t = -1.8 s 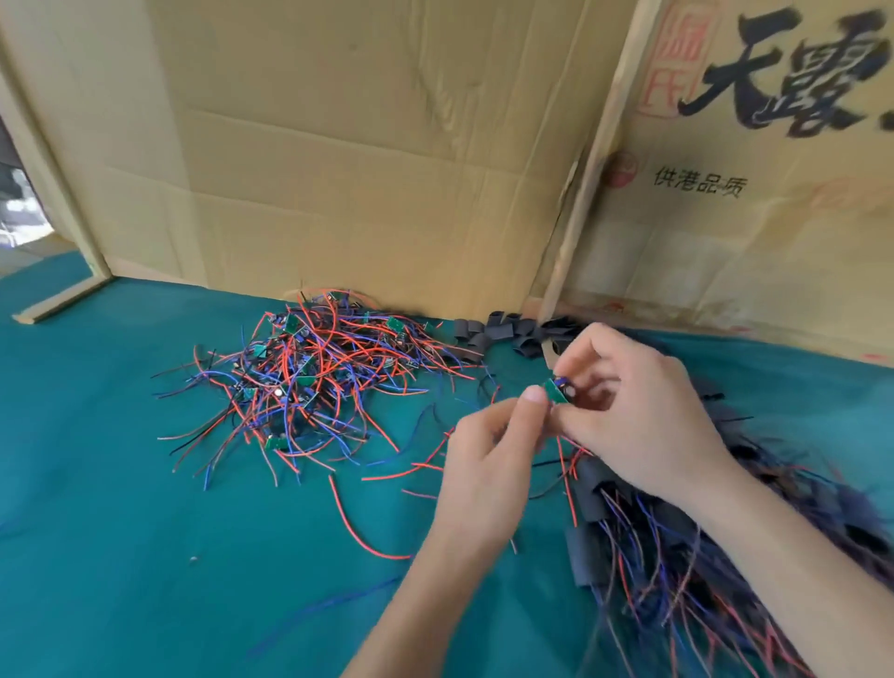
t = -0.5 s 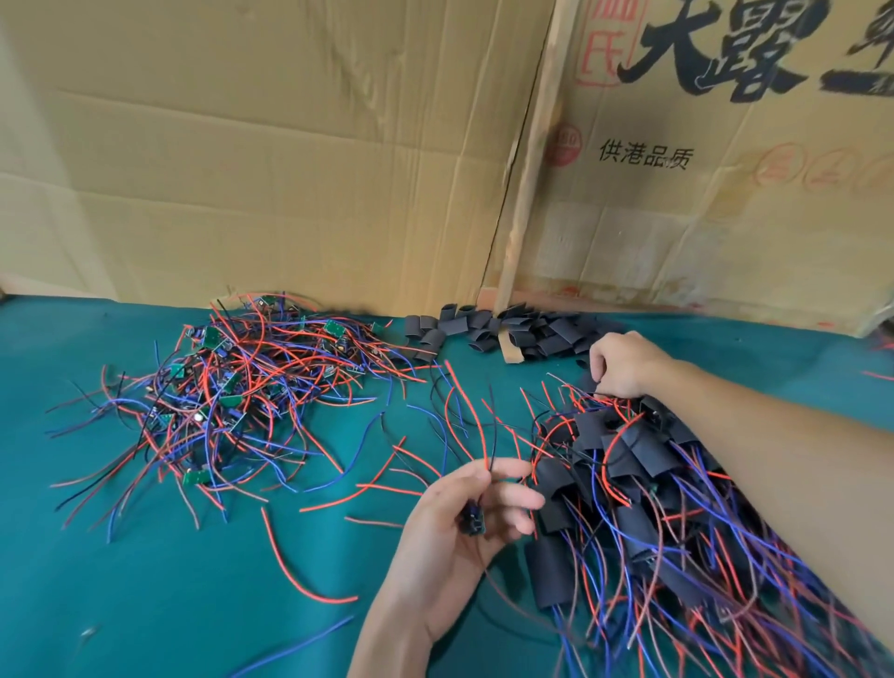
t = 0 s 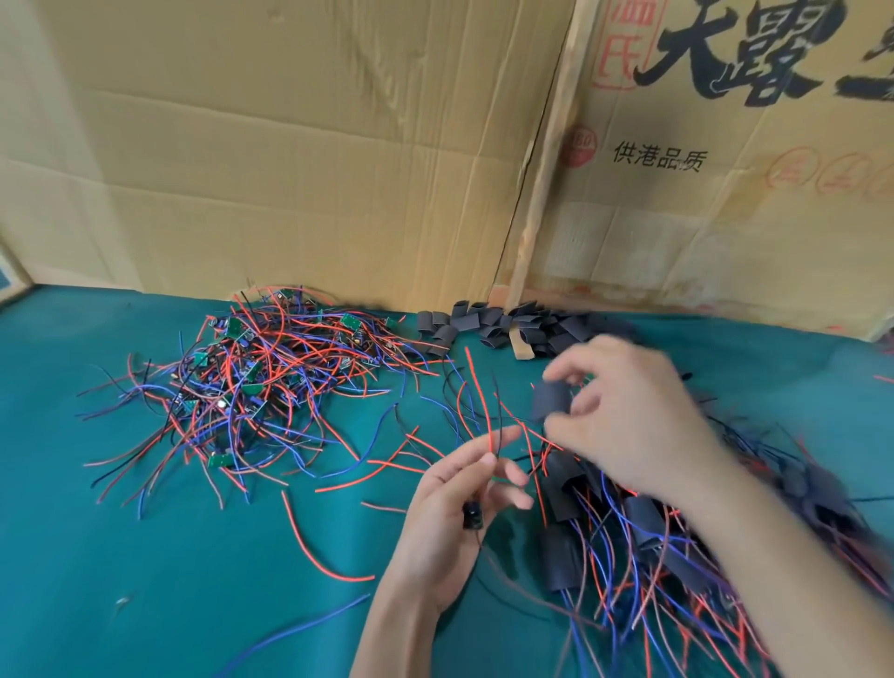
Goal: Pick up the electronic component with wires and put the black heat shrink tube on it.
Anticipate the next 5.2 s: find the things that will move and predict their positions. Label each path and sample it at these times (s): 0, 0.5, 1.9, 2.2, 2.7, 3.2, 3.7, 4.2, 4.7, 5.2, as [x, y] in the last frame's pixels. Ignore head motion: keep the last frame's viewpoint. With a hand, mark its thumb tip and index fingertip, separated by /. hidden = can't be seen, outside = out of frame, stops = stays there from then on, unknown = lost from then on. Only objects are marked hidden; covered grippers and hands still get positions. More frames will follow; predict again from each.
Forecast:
small circuit board with wires: [472, 514] [481, 532] [537, 495] [538, 494] [536, 488] [538, 489] [489, 513] [492, 462] [508, 453] [506, 457]
black heat shrink tube: [550, 401] [521, 465] [580, 404] [567, 407] [571, 408] [568, 410] [516, 469] [520, 447] [528, 422] [527, 434]
left hand: [498, 459]/[519, 438] [514, 466]/[540, 464] [540, 492]/[558, 490] [539, 492]/[557, 494] [530, 489]/[553, 491] [530, 491]/[551, 492] [503, 491]/[519, 471] [502, 480]/[513, 455] [507, 473]/[515, 478] [508, 477]/[511, 482]
right hand: [547, 432]/[541, 398] [507, 485]/[518, 476] [561, 417]/[586, 389] [547, 425]/[566, 392] [556, 434]/[572, 375] [548, 436]/[565, 375] [508, 496]/[513, 428] [509, 452]/[518, 435] [510, 437]/[525, 405] [525, 457]/[532, 414]

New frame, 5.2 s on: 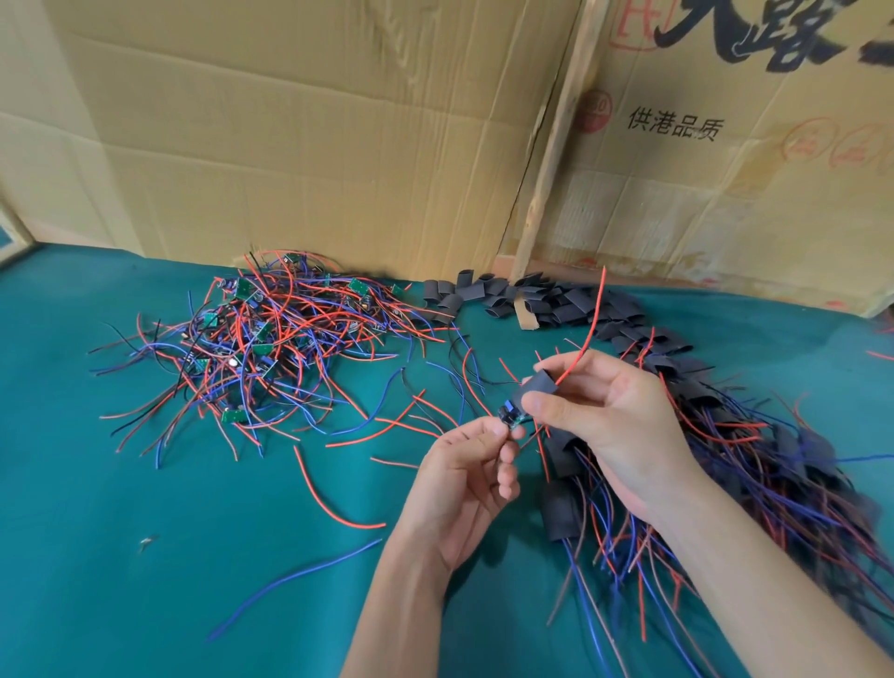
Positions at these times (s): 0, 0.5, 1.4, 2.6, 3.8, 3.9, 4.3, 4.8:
small circuit board with wires: [513, 414] [521, 420] [522, 415] [539, 422] [560, 434] [563, 431] [546, 417] [564, 445]
black heat shrink tube: [535, 390] [545, 406] [549, 403] [561, 413] [567, 421] [569, 414] [546, 410] [564, 442]
left hand: [514, 433]/[517, 437] [520, 440]/[530, 446] [528, 431]/[529, 437] [538, 431]/[548, 446] [572, 455]/[558, 465] [559, 449]/[565, 455] [554, 440]/[544, 474] [537, 459]/[550, 452]
right hand: [533, 410]/[540, 373] [550, 423]/[553, 379] [537, 412]/[558, 390] [558, 431]/[566, 391] [560, 420]/[552, 397] [570, 406]/[557, 391] [543, 397]/[534, 392] [632, 315]/[628, 319]

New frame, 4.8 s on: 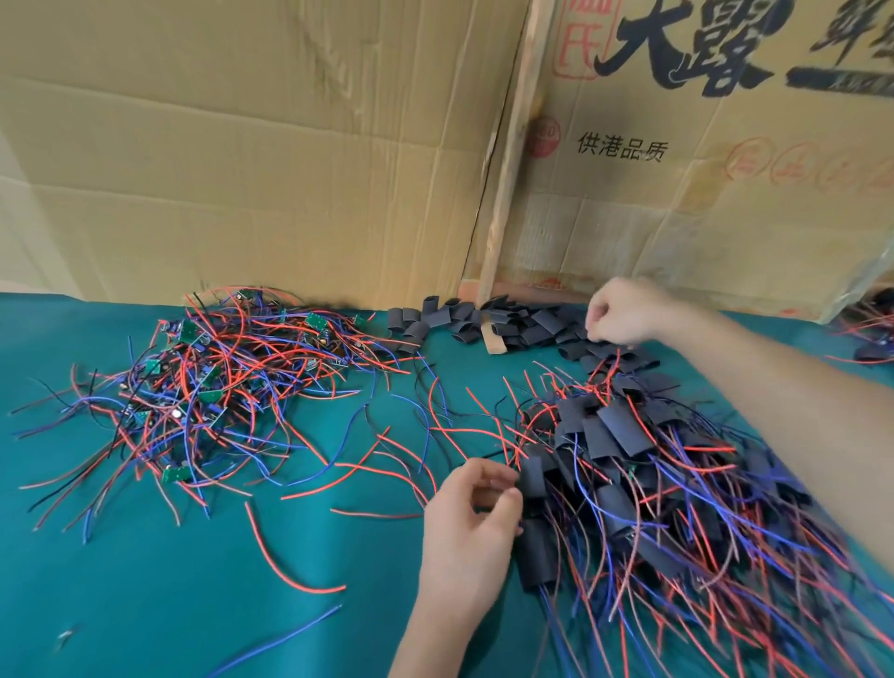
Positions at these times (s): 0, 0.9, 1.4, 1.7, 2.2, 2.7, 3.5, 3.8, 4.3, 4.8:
small circuit board with wires: [177, 472] [177, 472] [170, 474] [182, 470] [383, 511] [395, 538] [400, 528] [401, 520] [402, 491] [423, 502]
black heat shrink tube: hidden [490, 265] [359, 522] [367, 514] [408, 492] [412, 496] [465, 473] [476, 470] [504, 427] [485, 437]
left hand: [507, 496]/[519, 488] [402, 452]/[411, 431] [166, 495]/[167, 464] [178, 487]/[171, 477] [379, 537]/[386, 515] [400, 545]/[389, 475] [402, 463]/[398, 466] [397, 455]/[393, 458] [420, 457]/[445, 458] [447, 478]/[463, 484]
right hand: [595, 336]/[592, 340] [499, 276]/[484, 264] [362, 531]/[355, 522] [371, 522]/[367, 520] [397, 503]/[423, 513] [410, 513]/[420, 509] [438, 488]/[472, 476] [427, 463]/[455, 450] [489, 421]/[488, 404] [478, 425]/[486, 416]

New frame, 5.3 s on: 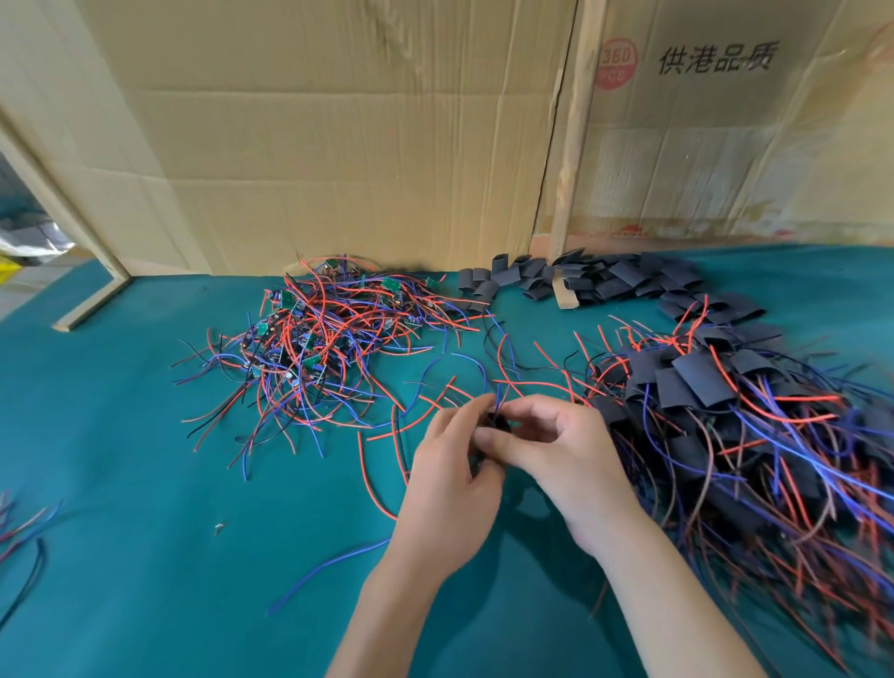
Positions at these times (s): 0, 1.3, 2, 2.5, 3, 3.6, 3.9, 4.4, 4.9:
small circuit board with wires: [479, 450] [465, 426] [470, 392] [466, 397] [472, 399] [489, 386] [507, 385] [502, 396] [485, 408]
black heat shrink tube: [493, 425] [465, 422] [452, 366] [449, 377] [454, 377] [462, 364] [464, 373] [465, 388] [466, 400]
left hand: [483, 458]/[497, 399] [488, 415]/[484, 429] [449, 340]/[464, 334] [440, 352]/[467, 350] [462, 364]/[479, 357] [466, 367]/[476, 337] [460, 383]/[469, 368] [467, 393]/[476, 377] [466, 403]/[487, 383]
right hand: [473, 437]/[482, 416] [513, 393]/[519, 368] [478, 403]/[488, 392] [465, 414]/[485, 440] [484, 410]/[468, 436] [508, 385]/[492, 420] [526, 378]/[528, 419] [517, 386]/[529, 428] [496, 398]/[501, 440]

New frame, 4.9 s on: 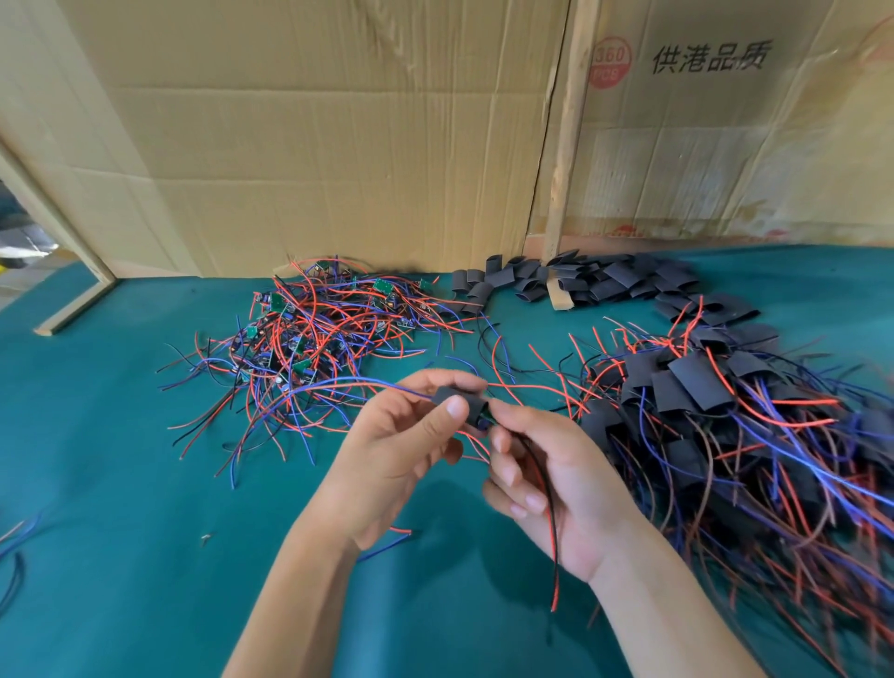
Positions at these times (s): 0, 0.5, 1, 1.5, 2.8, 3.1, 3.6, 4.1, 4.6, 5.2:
small circuit board with wires: [479, 414] [463, 392] [475, 291] [618, 397] hidden hidden hidden hidden hidden hidden
black heat shrink tube: [460, 405] [456, 389] [472, 286] [618, 394] hidden hidden hidden hidden hidden hidden
small circuit board with wires: hidden hidden hidden hidden [300, 401] [351, 407] [405, 432] [428, 447] [462, 451] [458, 447]
black heat shrink tube: hidden hidden hidden hidden hidden hidden [537, 277] [516, 402] [516, 423] [519, 430]
left hand: [459, 409]/[481, 388] [471, 401]/[480, 366] [501, 299]/[472, 259] [565, 364]/[559, 354] [293, 418]/[296, 402] [365, 416]/[364, 404] [440, 434]/[450, 402] [456, 428]/[455, 440] [473, 446]/[482, 402] [478, 399]/[478, 411]
right hand: [490, 404]/[496, 448] [484, 398]/[464, 440] [474, 418]/[493, 437] [462, 471]/[472, 501] [597, 314]/[589, 301] [607, 312]/[602, 301] [557, 275]/[557, 272] [552, 413]/[544, 399] [543, 427]/[539, 413] [517, 439]/[508, 406]

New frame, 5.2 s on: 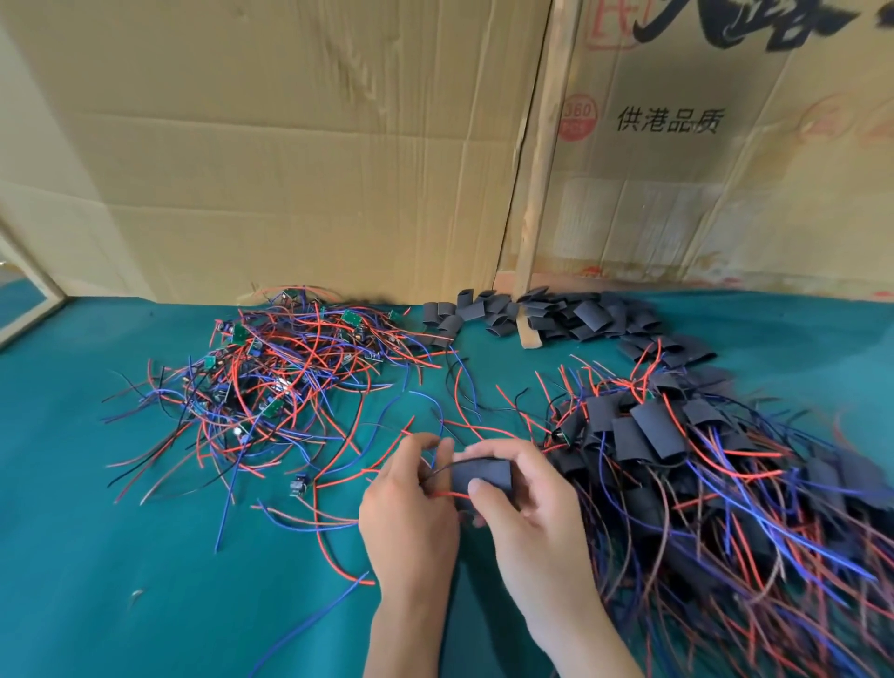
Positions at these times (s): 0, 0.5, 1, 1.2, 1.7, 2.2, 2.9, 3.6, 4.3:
small circuit board with wires: [419, 492] [415, 496] [407, 519] [407, 522] [402, 524] [405, 524] [399, 528] [428, 471] [452, 478]
black heat shrink tube: [481, 478] [484, 489] [552, 482] [520, 459] [553, 448] [512, 466] [483, 486] [524, 455] [499, 464]
left hand: [442, 441]/[441, 454] [442, 435]/[436, 476] [493, 467]/[510, 434] [479, 476]/[504, 432] [462, 456]/[478, 448] [471, 481]/[475, 431] [400, 538]/[404, 506] [423, 494]/[423, 467] [443, 495]/[448, 472]
right hand: [478, 488]/[470, 453] [440, 495]/[455, 435] [515, 453]/[511, 446] [490, 465]/[518, 423] [533, 440]/[552, 424] [486, 467]/[513, 432] [451, 491]/[504, 437] [541, 453]/[541, 435] [493, 479]/[511, 431]

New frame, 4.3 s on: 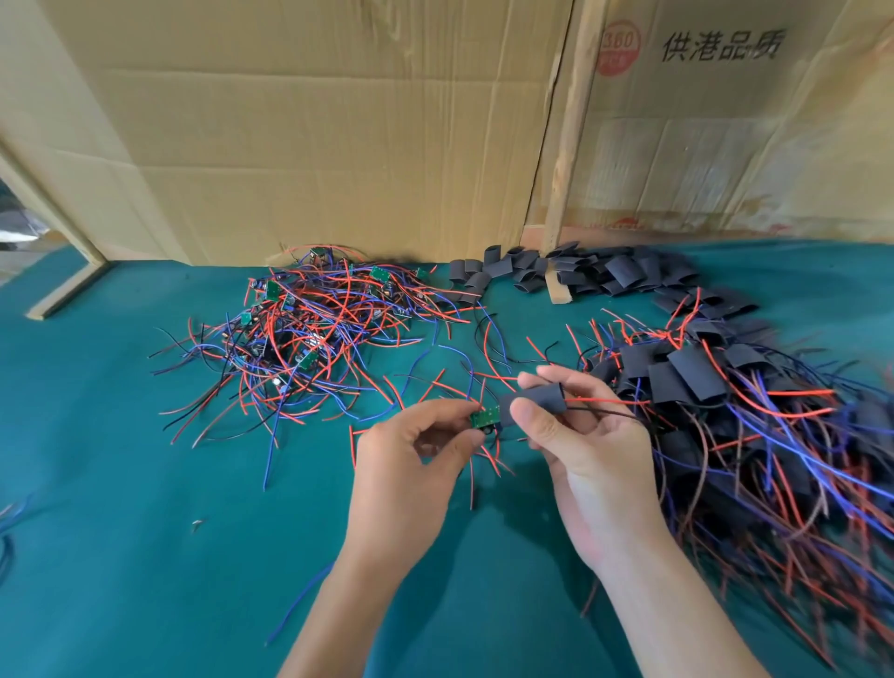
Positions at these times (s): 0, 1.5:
left hand: [476, 435]/[482, 412] [488, 431]/[500, 424]

